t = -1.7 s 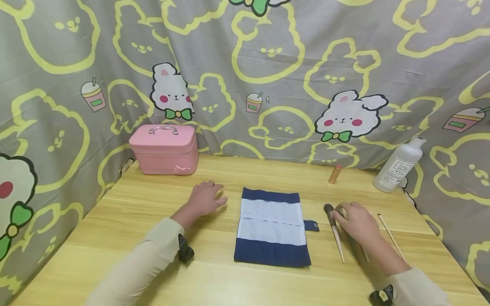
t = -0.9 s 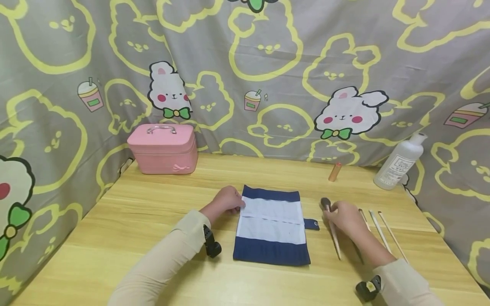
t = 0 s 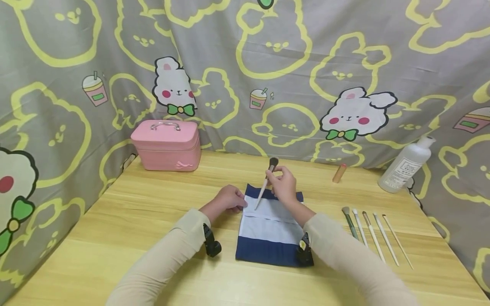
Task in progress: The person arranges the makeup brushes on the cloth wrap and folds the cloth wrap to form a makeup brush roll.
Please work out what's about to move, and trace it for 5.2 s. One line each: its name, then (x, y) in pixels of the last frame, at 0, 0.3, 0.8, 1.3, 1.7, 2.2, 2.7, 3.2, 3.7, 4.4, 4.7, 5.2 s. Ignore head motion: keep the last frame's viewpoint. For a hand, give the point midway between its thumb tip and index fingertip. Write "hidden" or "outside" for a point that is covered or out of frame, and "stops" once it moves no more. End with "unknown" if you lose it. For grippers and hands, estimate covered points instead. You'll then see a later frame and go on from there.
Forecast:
large powder brush with cream handle: (265, 183) (260, 188) (253, 209) (253, 214) (252, 217) stops
green-handled makeup brush: (354, 232) (354, 232) (354, 232) (354, 232) (354, 232) (354, 232) (354, 232) (354, 232) (354, 232) (354, 233) (345, 224) (313, 196)
right hand: (270, 171) (263, 180) (254, 201) (256, 205) (257, 205) (254, 209) (275, 195) (337, 193) (355, 219) (352, 224) (344, 211) (316, 184)

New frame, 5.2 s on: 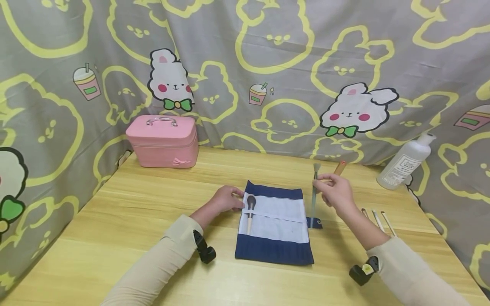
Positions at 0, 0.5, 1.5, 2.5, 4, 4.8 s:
green-handled makeup brush: (314, 195) (283, 182) (267, 203) (266, 214) (267, 222) (267, 222)
right hand: (316, 181) (289, 170) (268, 193) (268, 198) (272, 194) (361, 205)

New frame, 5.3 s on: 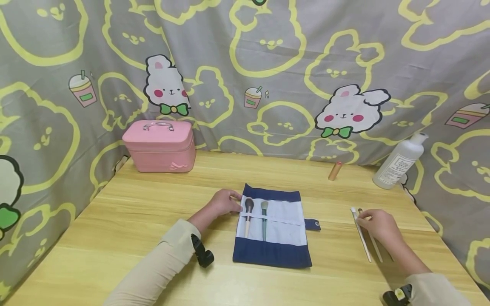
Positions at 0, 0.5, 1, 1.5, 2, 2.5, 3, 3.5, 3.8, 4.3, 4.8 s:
white makeup brush with white bristles: (361, 235) (359, 233) (325, 199) (288, 191) (280, 200) (276, 217) (276, 221) (276, 225) stops
right hand: (361, 222) (358, 221) (330, 186) (295, 181) (284, 192) (276, 208) (278, 208) (278, 213) (278, 216) (289, 198) (349, 192)

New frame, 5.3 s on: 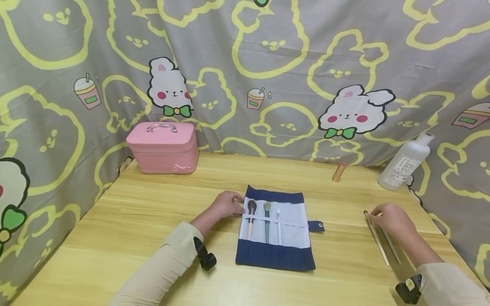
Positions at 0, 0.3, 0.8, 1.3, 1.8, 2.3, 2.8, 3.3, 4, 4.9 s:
cream makeup brush with brown tip: (377, 238) (376, 237) (363, 224) (320, 195) (294, 192) (292, 198) (288, 217) (288, 227) stops
right hand: (373, 219) (371, 223) (359, 208) (322, 180) (301, 176) (296, 186) (289, 204) (288, 213) (289, 214) (308, 198)

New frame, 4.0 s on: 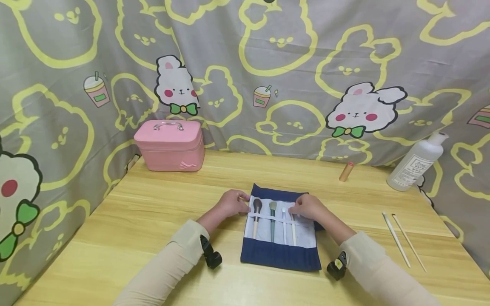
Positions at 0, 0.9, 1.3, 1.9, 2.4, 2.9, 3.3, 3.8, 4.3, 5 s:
slim white makeup brush: (396, 239) (396, 239) (396, 240) (397, 240) (384, 229) (333, 192) (309, 194) (305, 198) (301, 213) (299, 227)
right hand: (295, 213) (314, 197) (364, 201) (394, 227) (381, 213) (338, 178) (315, 179) (309, 186) (304, 201) (301, 216)

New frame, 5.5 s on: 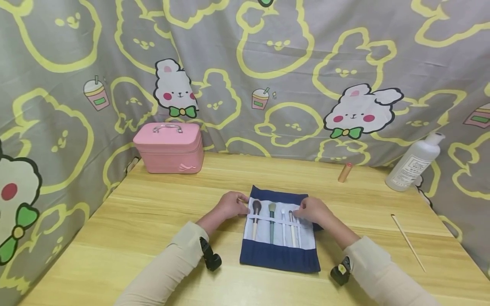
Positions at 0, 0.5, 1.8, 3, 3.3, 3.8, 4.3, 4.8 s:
thin cream brush with small dark tip: (408, 242) (408, 242) hidden (338, 196) (320, 197) (312, 201) (309, 218) (308, 228)

